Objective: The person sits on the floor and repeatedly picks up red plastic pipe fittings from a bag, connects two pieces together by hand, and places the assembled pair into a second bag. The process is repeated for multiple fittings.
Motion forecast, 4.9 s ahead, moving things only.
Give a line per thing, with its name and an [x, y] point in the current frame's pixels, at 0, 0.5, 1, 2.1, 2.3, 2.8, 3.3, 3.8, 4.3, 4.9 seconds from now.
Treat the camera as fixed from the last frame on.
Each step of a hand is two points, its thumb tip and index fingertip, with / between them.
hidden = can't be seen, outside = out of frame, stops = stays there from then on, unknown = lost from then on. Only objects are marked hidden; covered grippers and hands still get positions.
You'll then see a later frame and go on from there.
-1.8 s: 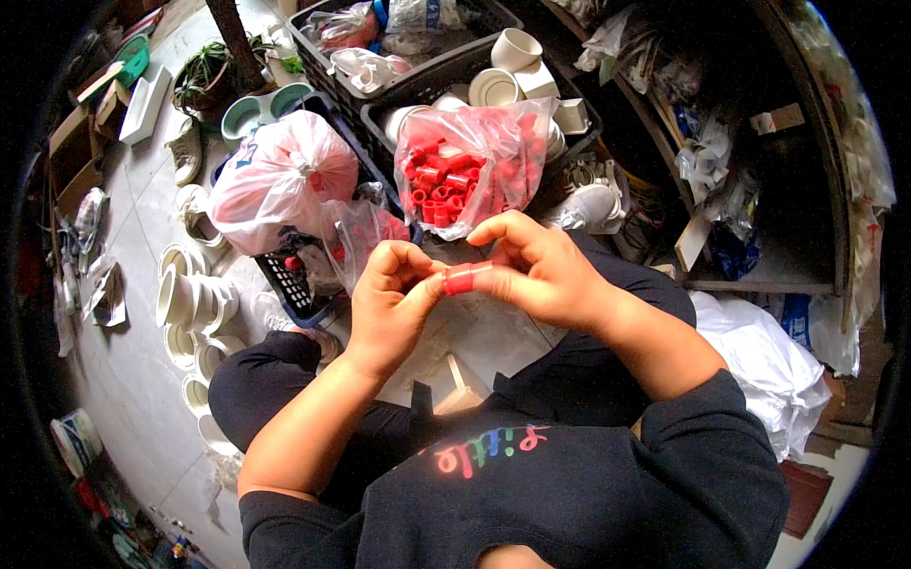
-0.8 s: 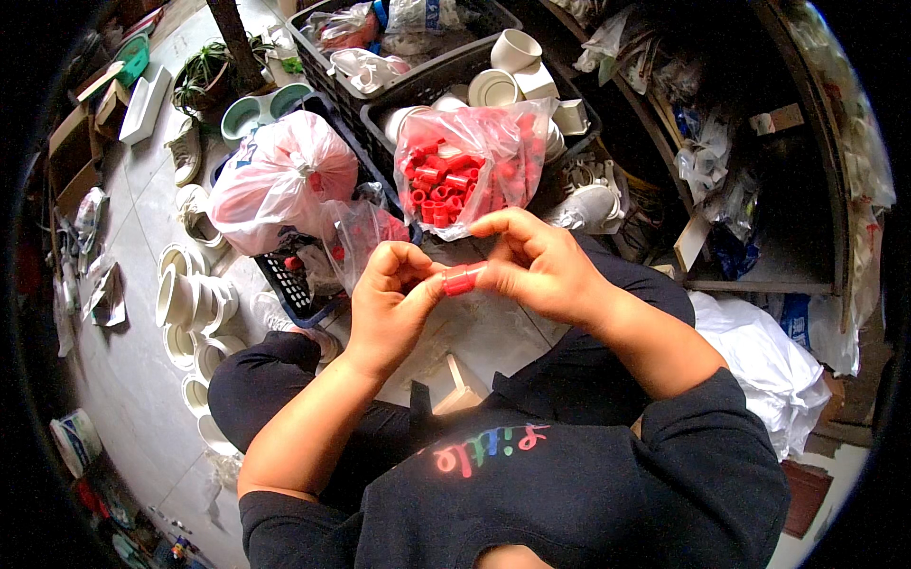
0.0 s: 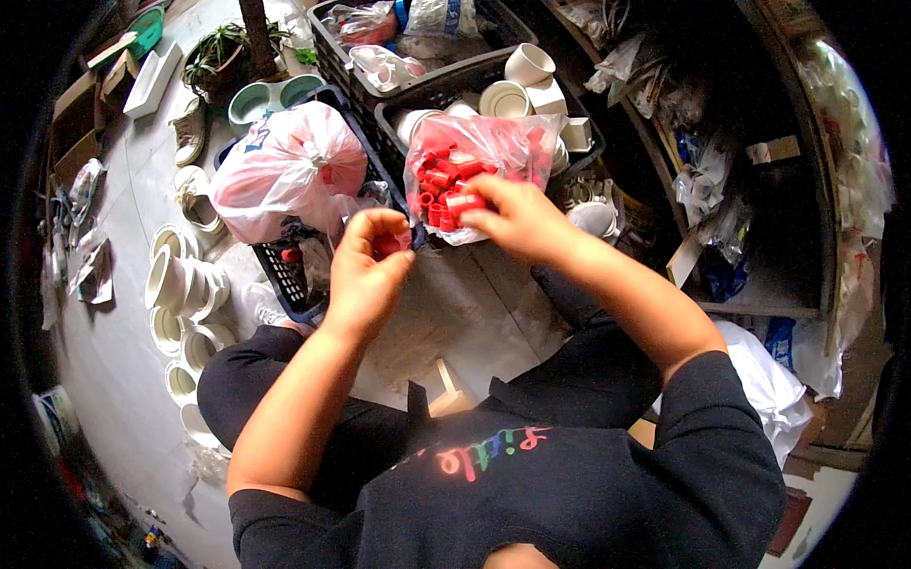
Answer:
small red threaded cap: [387, 243] [329, 191] [331, 186] [367, 204] [361, 205] [390, 230] hidden hidden hidden hidden
left hand: [410, 252]/[403, 223] [340, 187]/[330, 160] [318, 178]/[313, 161] [346, 198]/[347, 184] [346, 198]/[351, 187] [384, 215]/[391, 213] [408, 208]/[395, 211] [424, 191]/[404, 204] [428, 191]/[416, 197] [380, 209]/[370, 193]
right hand: [468, 218]/[468, 195] [469, 156]/[471, 152] [419, 175]/[422, 165] [477, 213]/[474, 192] [457, 202]/[443, 185] [472, 172]/[475, 170] [509, 223]/[513, 223] [538, 225]/[537, 226] [510, 222]/[510, 216] [477, 211]/[480, 195]

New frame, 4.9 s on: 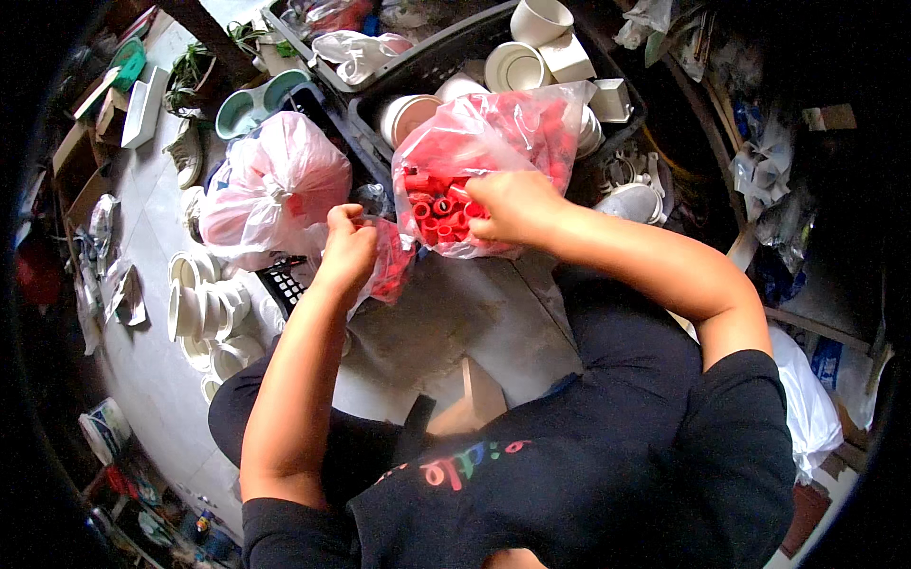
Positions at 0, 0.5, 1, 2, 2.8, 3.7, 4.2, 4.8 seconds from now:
large clear bag of red fittings: [477, 164] [451, 227] stops
red pipe fitting: hidden [578, 259] [454, 386] [459, 349] [481, 347] [483, 354] [478, 345] [457, 338]
small red threaded cap: hidden [339, 267] [408, 346] [430, 347] [440, 345] [461, 352] hidden hidden
left hand: [368, 226]/[356, 206] [333, 282]/[337, 232] [399, 372]/[397, 315] [434, 340]/[443, 307] [442, 354]/[439, 304] [461, 369]/[455, 348] [466, 363]/[459, 329] [456, 361]/[442, 318]
right hand: [478, 223]/[483, 200] [553, 315]/[561, 231] [471, 402]/[461, 377] [491, 374]/[468, 378] [474, 389]/[488, 285] [480, 350]/[468, 286] [475, 342]/[465, 281] [465, 370]/[456, 296]

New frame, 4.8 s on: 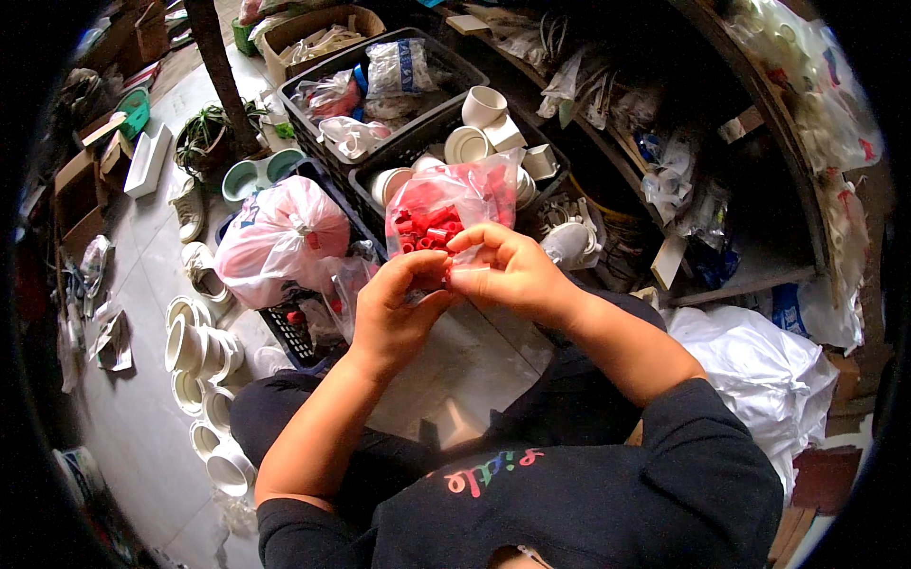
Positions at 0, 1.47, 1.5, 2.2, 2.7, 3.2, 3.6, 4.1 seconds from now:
large clear bag of red fittings: [448, 206] [448, 206] [448, 206] [442, 224] stops
small clear bag of red caps: [346, 284] [346, 284] [346, 284] [359, 297] [369, 297] [368, 302] stops
left hand: [451, 296]/[442, 258] [450, 299]/[434, 260] [449, 301]/[433, 262] [332, 306]/[334, 304] [360, 297]/[363, 290] [366, 303]/[367, 294] [373, 309]/[374, 300] [381, 306]/[380, 301]
right hand: [459, 281]/[448, 249] [463, 277]/[455, 274] [462, 278]/[456, 278] [436, 220]/[439, 211] [451, 221]/[452, 220] [477, 288]/[480, 285] [460, 292]/[461, 289] [466, 299]/[467, 296]

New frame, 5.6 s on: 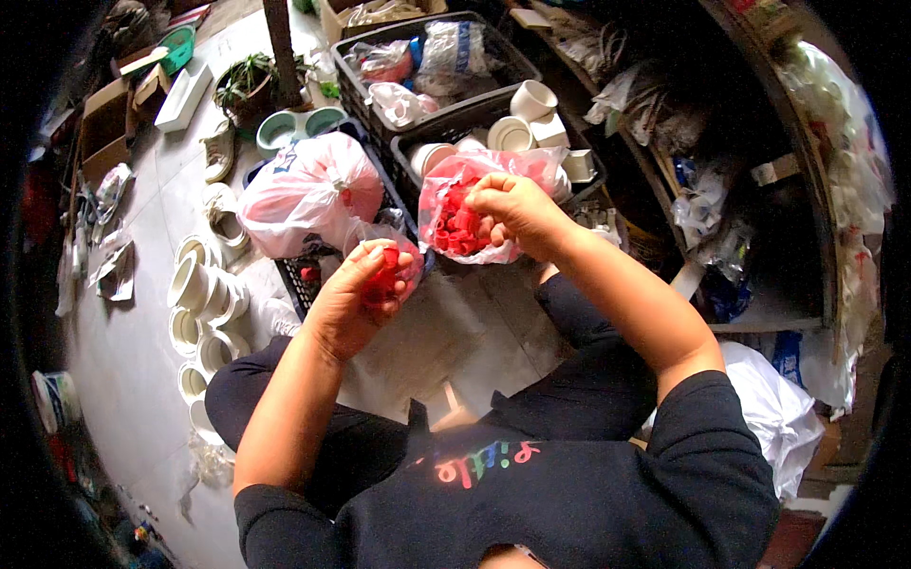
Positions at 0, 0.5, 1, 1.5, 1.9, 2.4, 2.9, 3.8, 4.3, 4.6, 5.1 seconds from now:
red pipe fitting: [467, 218] [472, 240] [456, 244] [461, 237] [467, 233] [467, 239] [476, 241] [482, 248] [484, 250] [483, 250] [471, 250]
handful of red threaded caps: [382, 276] [412, 278] [422, 283] [407, 261] [411, 258] [413, 265] [412, 261] [420, 264] [421, 265] stops
left hand: [380, 250]/[388, 245] [407, 239]/[415, 244] [424, 238]/[433, 240] [438, 247]/[442, 242] [449, 254]/[445, 237] [451, 260]/[446, 243] [453, 261]/[443, 225] [460, 267]/[451, 234] stops
right hand: [471, 199]/[468, 205] [498, 226]/[478, 227] [470, 262]/[468, 239] [484, 249]/[481, 227] [487, 249]/[486, 226] [492, 233]/[489, 217] [493, 242]/[486, 213] [489, 250]/[476, 215] [481, 243]/[476, 210] stops

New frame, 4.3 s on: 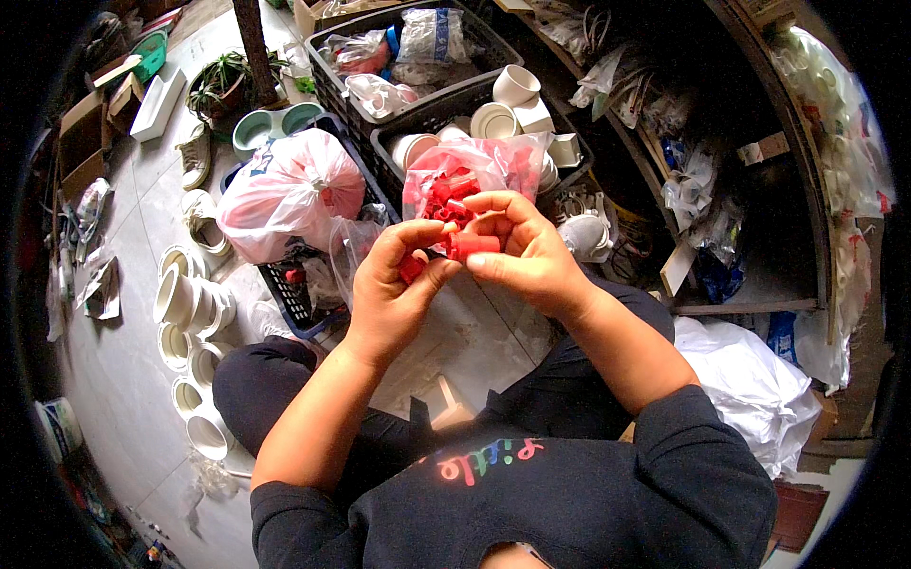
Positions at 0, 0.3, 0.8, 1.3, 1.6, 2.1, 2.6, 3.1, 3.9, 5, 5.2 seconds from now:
red pipe fitting: [475, 248] [475, 248] [462, 248] [476, 249] [469, 251] [452, 191] hidden hidden hidden hidden hidden
handful of red threaded caps: [410, 267] [414, 268] [417, 269] [416, 271] [415, 274] [358, 242] [364, 227] [369, 236] [363, 235] [380, 243] [387, 243]
left hand: [452, 267]/[439, 231] [454, 269]/[441, 232] [454, 271]/[446, 235] [455, 271]/[448, 236] [452, 271]/[442, 239] [336, 193]/[357, 206] [343, 191]/[367, 188] [356, 192]/[370, 192] [348, 195]/[373, 187] [377, 197]/[381, 200] [391, 205]/[387, 202]
right hand: [472, 241]/[465, 206] [474, 242]/[464, 206] [470, 239]/[462, 210] [482, 231]/[465, 217] [469, 256]/[462, 219] [443, 197]/[451, 185] [478, 172]/[475, 169] [478, 266]/[482, 265] [445, 189]/[445, 197] [475, 197]/[476, 196] [478, 180]/[480, 177]

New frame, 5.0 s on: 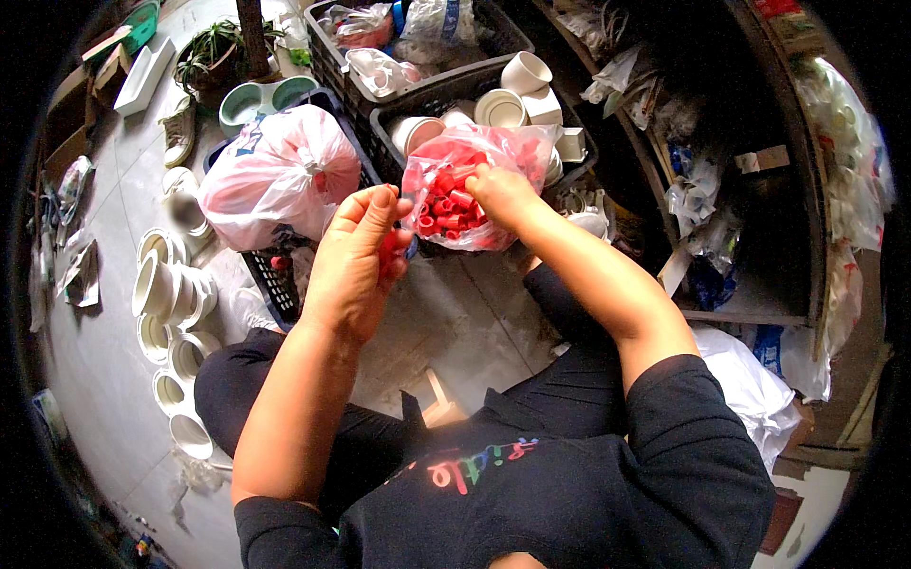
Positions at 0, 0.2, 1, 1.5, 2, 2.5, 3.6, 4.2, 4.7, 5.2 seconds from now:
handful of red threaded caps: [389, 245] [397, 245] [398, 230] [401, 236] [393, 246] [400, 253] [399, 254] [400, 216] [400, 193] [393, 193]
red pipe fitting: hidden hidden hidden hidden hidden hidden hidden hidden [410, 134] [423, 122]
left hand: [389, 192]/[391, 194] [405, 202]/[398, 197] [414, 210]/[407, 189] [423, 218]/[415, 196] [399, 198]/[405, 196] [407, 230]/[406, 219] [400, 228]/[409, 214] [424, 195]/[404, 191] [411, 190]/[403, 186] [405, 187]/[397, 187]
right hand: [480, 189]/[481, 188] [485, 171]/[487, 167] [507, 265]/[509, 265] [485, 255]/[486, 251] [491, 240]/[494, 237] [483, 235]/[481, 232] [474, 205]/[476, 206] [484, 215]/[495, 209] [414, 160]/[394, 139] [421, 122]/[420, 114]

